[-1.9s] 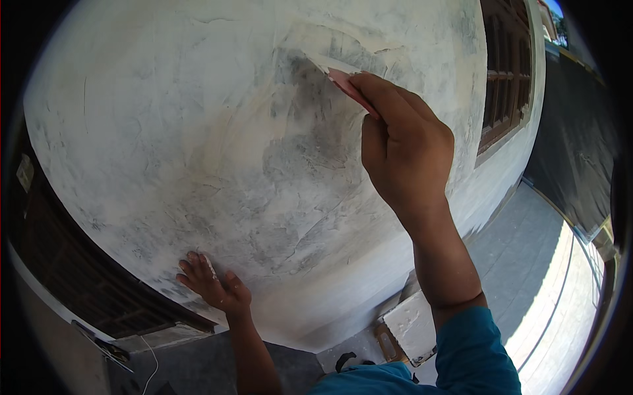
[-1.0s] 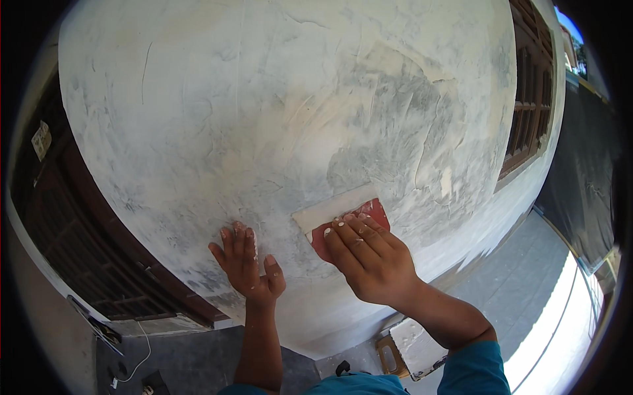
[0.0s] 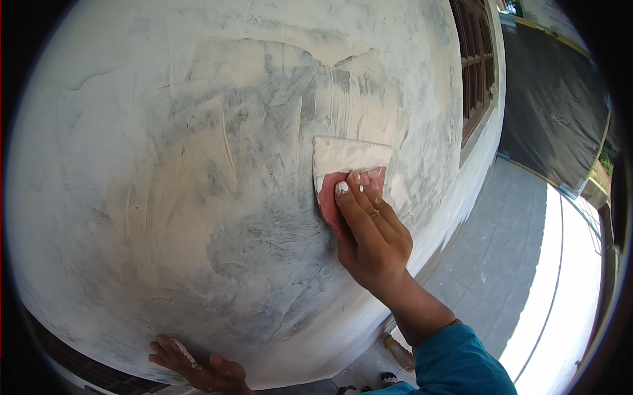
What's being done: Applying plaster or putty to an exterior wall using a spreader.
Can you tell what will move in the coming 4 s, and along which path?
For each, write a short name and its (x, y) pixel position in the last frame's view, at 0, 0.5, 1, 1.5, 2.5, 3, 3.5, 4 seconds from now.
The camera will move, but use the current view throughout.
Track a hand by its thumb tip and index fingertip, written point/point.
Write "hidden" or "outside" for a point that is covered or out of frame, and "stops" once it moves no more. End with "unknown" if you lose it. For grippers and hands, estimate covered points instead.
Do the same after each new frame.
red plastic putty spreader: (350, 178) (405, 118) (376, 180) (353, 219) (343, 269) (366, 236) (407, 122) (407, 94)
left hand: (211, 356)/(166, 339) (200, 344)/(164, 326) (195, 345)/(162, 328) (194, 346)/(162, 328) (197, 347)/(163, 328) (196, 346)/(164, 327) stops
right hand: (352, 215)/(342, 190) (421, 161)/(421, 122) (392, 218)/(386, 183) (369, 244)/(354, 225) (350, 288)/(336, 274) (365, 265)/(358, 242) (420, 158)/(413, 127) (432, 136)/(416, 96)

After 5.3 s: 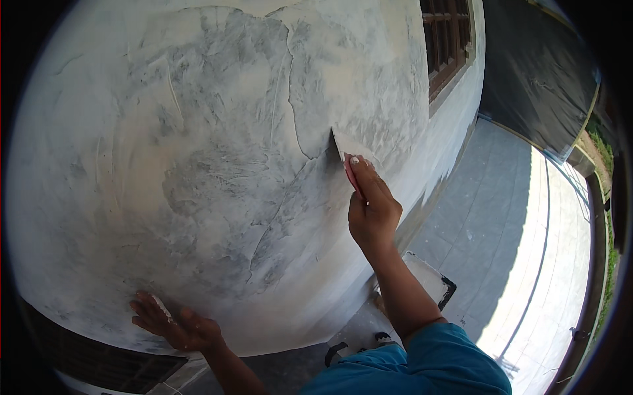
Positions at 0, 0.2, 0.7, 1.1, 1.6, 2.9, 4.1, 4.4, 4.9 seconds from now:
red plastic putty spreader: (348, 158) (311, 242) (338, 184) (374, 158) (396, 153) (287, 249) (252, 280) (239, 326) (247, 307)
right hand: (360, 188)/(356, 161) (311, 265)/(305, 247) (343, 211)/(336, 190) (388, 185)/(381, 158) (410, 174)/(406, 153) (302, 273)/(281, 262) (261, 303)/(257, 283) (246, 343)/(236, 329) (252, 325)/(243, 313)

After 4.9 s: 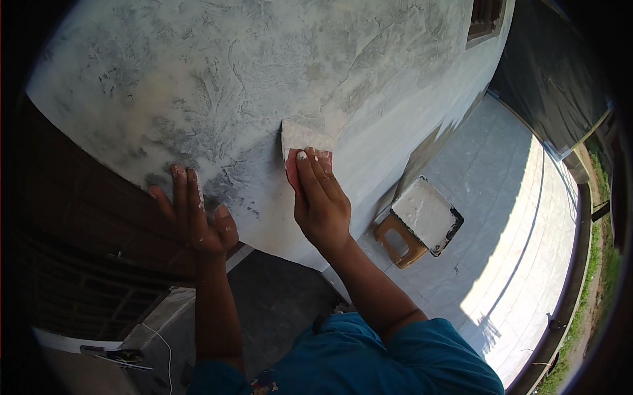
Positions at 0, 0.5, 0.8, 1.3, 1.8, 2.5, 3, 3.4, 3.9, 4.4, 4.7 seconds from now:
red plastic putty spreader: (305, 150) (320, 145) (370, 114) (295, 163) (347, 72) (315, 139) (301, 135) (358, 41) (292, 125) (324, 133) (295, 172)
right hand: (302, 181)/(301, 155) (320, 178)/(325, 151) (383, 136)/(378, 120) (292, 193)/(293, 169) (354, 106)/(359, 83) (338, 164)/(334, 141) (321, 164)/(316, 138) (368, 72)/(371, 48) (299, 157)/(290, 140) (337, 160)/(334, 141) (304, 195)/(294, 182)

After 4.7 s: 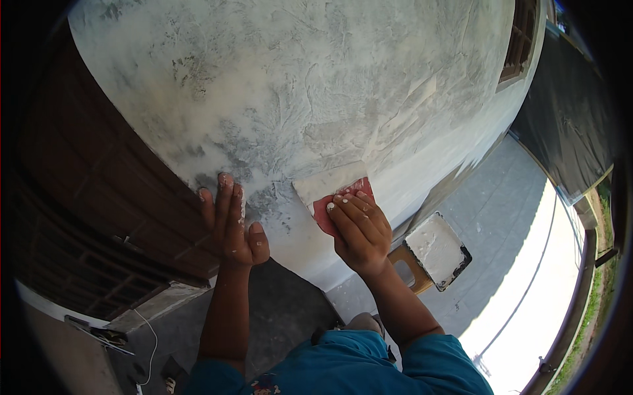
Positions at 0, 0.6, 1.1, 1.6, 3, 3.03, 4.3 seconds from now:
red plastic putty spreader: (334, 195) (352, 204) (307, 204) (322, 178) (322, 210) (319, 210) (299, 214)
left hand: (254, 226)/(232, 184) (254, 227)/(230, 187) (243, 249)/(214, 198) (251, 235)/(221, 184) (205, 210)/(207, 178) (205, 210)/(207, 179) (217, 237)/(211, 199)
right hand: (338, 218)/(334, 205) (364, 220)/(358, 207) (303, 232)/(295, 221) (323, 207)/(314, 188) (336, 238)/(330, 211) (335, 239)/(331, 212) (305, 244)/(289, 230)

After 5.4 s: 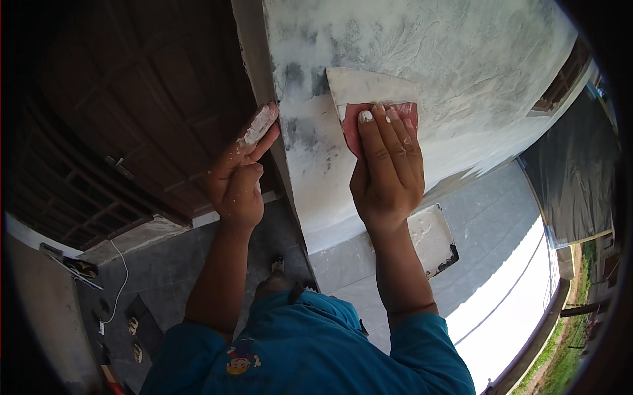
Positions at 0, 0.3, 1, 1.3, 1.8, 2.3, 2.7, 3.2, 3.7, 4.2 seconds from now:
red plastic putty spreader: (371, 105) (350, 170) (402, 130) (349, 173) (380, 146) (382, 121) (424, 78) (443, 79) hidden hidden
left hand: (254, 167)/(261, 122) (253, 173)/(262, 127) (249, 175)/(255, 131) (253, 178)/(259, 130) (257, 178)/(257, 142) (259, 171)/(264, 146) (258, 160)/(264, 132) (240, 86)/(239, 34) unknown
right hand: (374, 143)/(367, 116) (351, 195)/(345, 180) (398, 158)/(401, 137) (346, 196)/(345, 179) (376, 169)/(382, 150) (376, 147)/(379, 127) (427, 119)/(436, 89) (461, 117)/(459, 86) unknown

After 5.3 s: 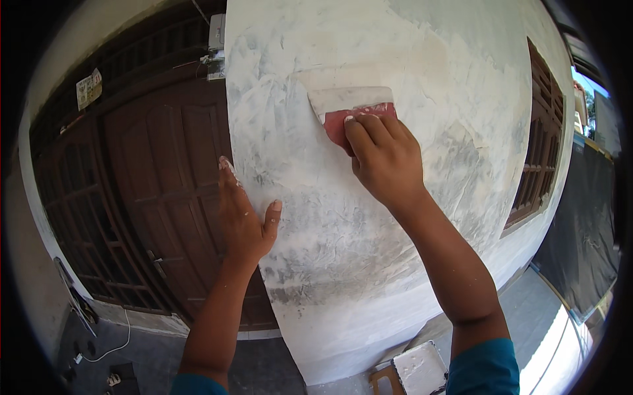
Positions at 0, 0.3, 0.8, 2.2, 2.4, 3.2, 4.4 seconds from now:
red plastic putty spreader: (352, 113) (353, 68) (341, 95) (342, 151) (353, 96) (312, 144) (297, 165)
left hand: (279, 200)/(228, 165) (278, 204)/(226, 168) (277, 204)/(224, 167) (279, 209)/(226, 170) (275, 212)/(221, 171) (272, 217)/(222, 169) (231, 223)/(212, 166)
right hand: (354, 132)/(351, 128) (379, 82)/(379, 85) (371, 112)/(357, 101) (363, 160)/(354, 152) (385, 106)/(375, 97) (314, 150)/(329, 154) (302, 183)/(302, 175)

